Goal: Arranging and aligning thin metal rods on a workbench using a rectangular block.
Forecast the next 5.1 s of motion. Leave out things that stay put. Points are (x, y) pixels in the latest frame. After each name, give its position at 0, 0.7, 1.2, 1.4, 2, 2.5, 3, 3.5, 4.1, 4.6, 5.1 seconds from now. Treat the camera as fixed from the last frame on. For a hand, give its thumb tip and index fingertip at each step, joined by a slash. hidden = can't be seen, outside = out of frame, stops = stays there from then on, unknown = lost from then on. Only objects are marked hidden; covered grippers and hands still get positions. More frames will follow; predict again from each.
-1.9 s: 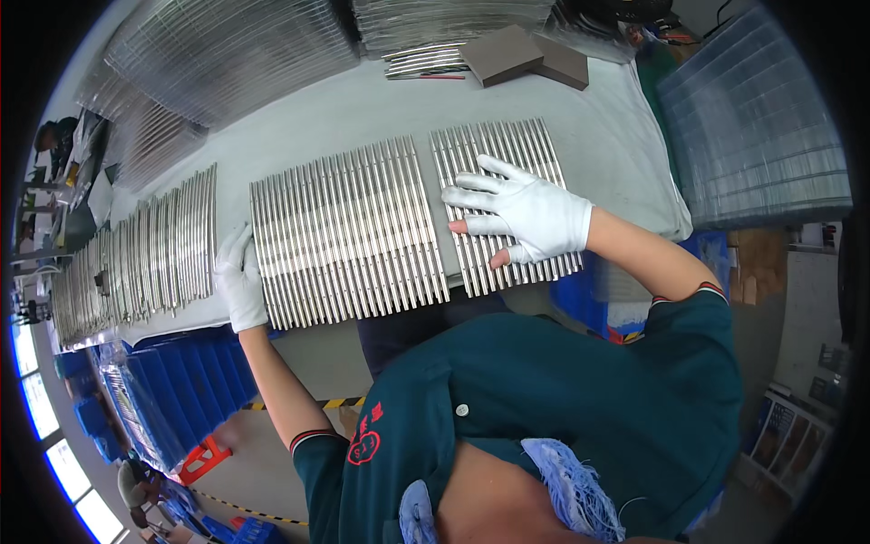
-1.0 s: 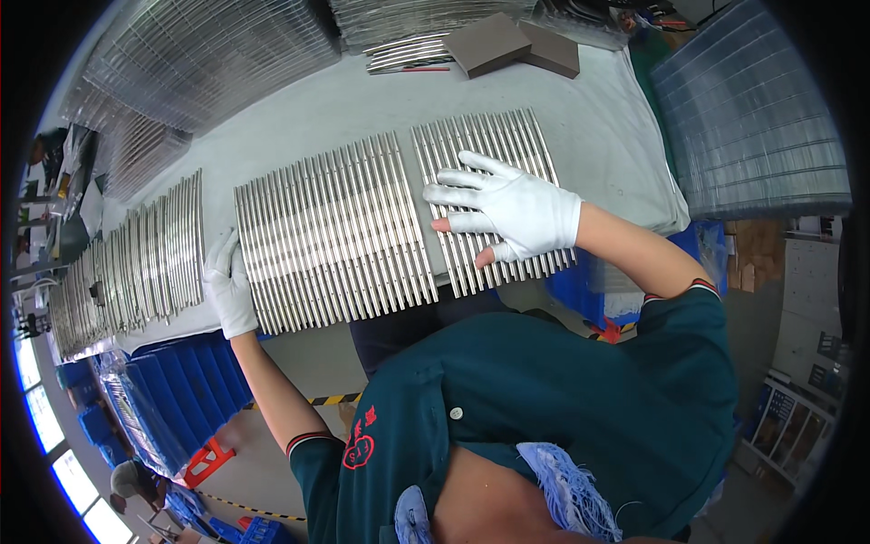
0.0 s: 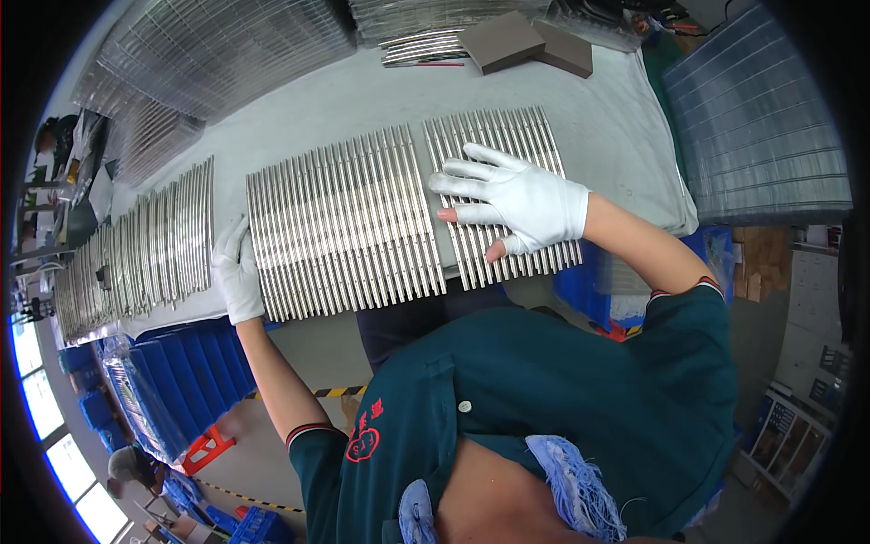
batch of thin metal rods: (503, 194) (507, 195) (507, 195) (506, 195) (507, 196) (506, 197) (504, 197) (515, 197) (519, 198) (518, 196) (524, 190)
right hand: (487, 266)/(443, 211) (472, 211)/(433, 163) (465, 208)/(432, 171) (464, 210)/(429, 171) (466, 207)/(431, 169) (465, 209)/(429, 171) (466, 208)/(429, 167) (484, 213)/(449, 171) (481, 215)/(443, 170) (472, 221)/(437, 176) (498, 226)/(463, 183)

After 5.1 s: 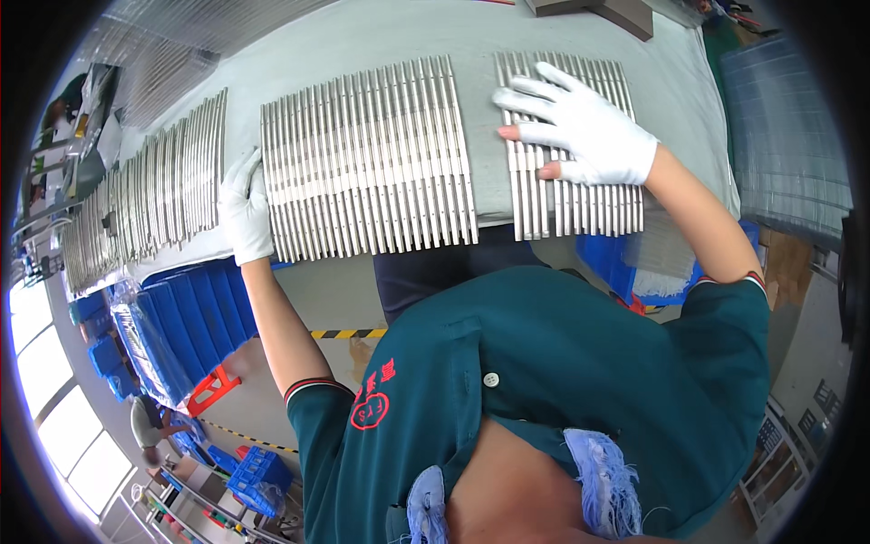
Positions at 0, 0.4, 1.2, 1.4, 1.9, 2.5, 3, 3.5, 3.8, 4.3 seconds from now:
batch of thin metal rods: (571, 143) (603, 145) (604, 125) stops
right hand: (536, 178)/(502, 127) (559, 186)/(525, 110) (394, 240)/(342, 188) (398, 248)/(347, 194) (458, 223)/(418, 172) (358, 214)/(313, 159) (285, 182)/(256, 126) (309, 193)/(266, 139) (377, 173)/(328, 117) (438, 173)/(391, 112)

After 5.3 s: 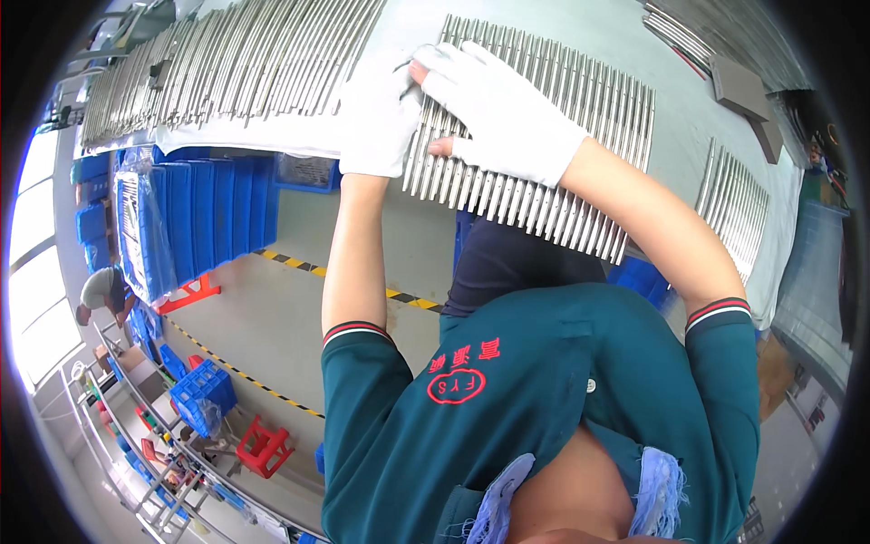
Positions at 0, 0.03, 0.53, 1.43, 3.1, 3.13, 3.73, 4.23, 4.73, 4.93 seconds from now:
batch of thin metal rods: (574, 154) (574, 153) (576, 150) (591, 156) (592, 157) (591, 158) (589, 156) (591, 156) (593, 158) (601, 160)
right hand: (432, 149)/(419, 68) (432, 152)/(417, 70) (531, 215)/(502, 138) (544, 239)/(520, 160) (553, 138)/(529, 90) (551, 138)/(528, 90) (551, 143)/(528, 91) (538, 159)/(516, 96) (545, 165)/(522, 101) (565, 167)/(542, 109)

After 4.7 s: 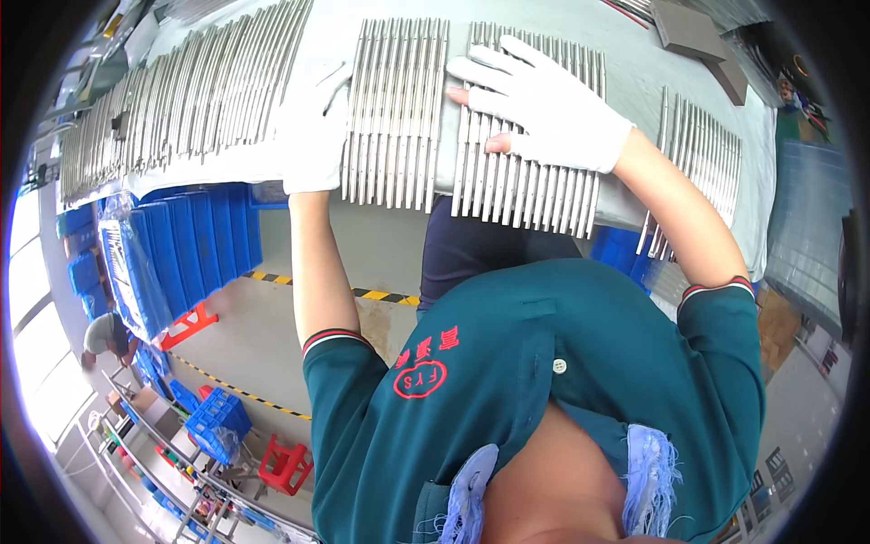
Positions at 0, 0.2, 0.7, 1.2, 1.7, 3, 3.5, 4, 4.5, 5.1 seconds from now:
batch of thin metal rods: (531, 129) (542, 129) (546, 128) (558, 133) (584, 138) stops
small batch of thin metal rods: (396, 113) (396, 113) (396, 113) (396, 113) (402, 110) (420, 112) (419, 112) (431, 112) (427, 114) (442, 113)
left hand: (348, 91)/(349, 67) (346, 89)/(349, 66) (343, 89)/(344, 68) (352, 90)/(353, 68) (299, 86)/(295, 62) (303, 88)/(298, 64) (300, 91)/(296, 67) (302, 88)/(303, 66) stops
right hand: (486, 145)/(453, 86) (507, 143)/(474, 89) (515, 133)/(481, 76) (543, 157)/(509, 98) (389, 115)/(350, 61) (378, 116)/(344, 79) (369, 157)/(338, 110) (396, 155)/(364, 109) (379, 126)/(344, 81) (402, 116)/(371, 78)

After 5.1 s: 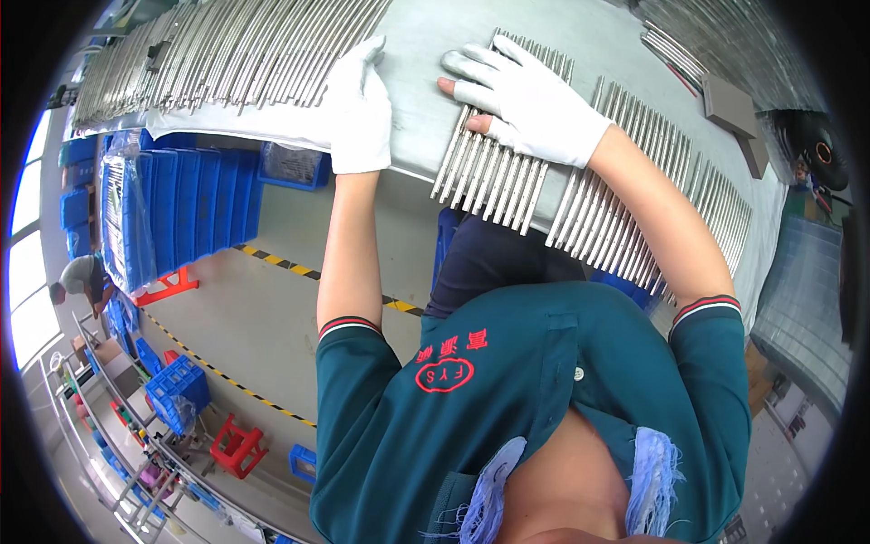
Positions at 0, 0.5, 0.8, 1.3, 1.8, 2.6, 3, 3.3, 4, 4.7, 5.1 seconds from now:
brown rectangular block: (730, 105) (730, 105) (730, 105) (730, 105) (730, 105) (720, 100) (717, 78) (664, 56) stops
brown rectangular block: (754, 154) (754, 154) (754, 154) (754, 154) (754, 154) (754, 154) (754, 154) (754, 154) (744, 130) (736, 219) (724, 227)
batch of thin metal rods: (716, 227) (716, 227) (716, 227) (711, 261) (701, 244) (706, 249) stops
small batch of thin metal rods: (506, 131) (507, 129) (518, 134) (522, 125) (528, 128) (531, 137) stops
left hand: (370, 61)/(378, 42) (368, 60)/(376, 41) (363, 57)/(369, 41) (467, 93)/(453, 63) (521, 132)/(495, 82) (450, 177)/(446, 145) (375, 197)/(369, 172) (411, 201)/(406, 170) (617, 295)/(659, 246) (624, 271)/(663, 239) (623, 276)/(655, 256)
right hand: (466, 122)/(444, 77) (470, 122)/(448, 76) (503, 133)/(482, 89) (669, 224)/(683, 178) (669, 207)/(681, 160) (707, 109)/(720, 71) (694, 86)/(712, 57) (655, 81)/(681, 47) (728, 137)/(755, 110) (728, 210)/(730, 173) (714, 240)/(735, 207)

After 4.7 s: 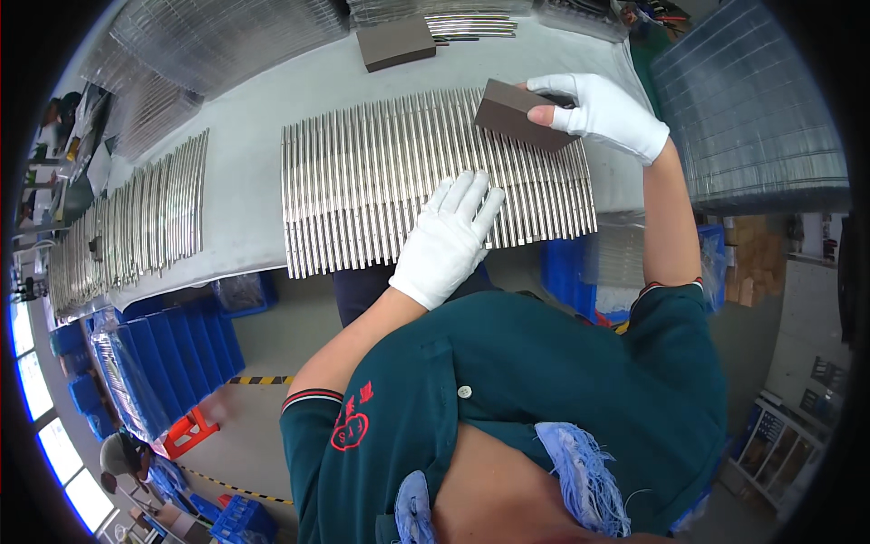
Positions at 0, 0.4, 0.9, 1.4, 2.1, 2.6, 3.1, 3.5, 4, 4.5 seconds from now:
brown rectangular block: (523, 116) (523, 132) (527, 121) (490, 135) (543, 126) (629, 84) (647, 100) (633, 112) (620, 122) (623, 124)
left hand: (487, 243)/(497, 190) (483, 248)/(499, 210) (494, 259)/(503, 228) (501, 258)/(498, 231) (500, 259)/(496, 232) (499, 266)/(501, 218) (500, 257)/(509, 202) (577, 249)/(589, 193) (577, 233)/(590, 190) (584, 238)/(592, 196)
right hand: (528, 114)/(525, 81) (546, 151)/(546, 105) (550, 149)/(543, 98) (521, 148)/(488, 115) (569, 149)/(552, 105) (631, 111)/(655, 77) (647, 122)/(670, 106) (626, 133)/(655, 111) (606, 140)/(633, 118) (614, 141)/(639, 119)

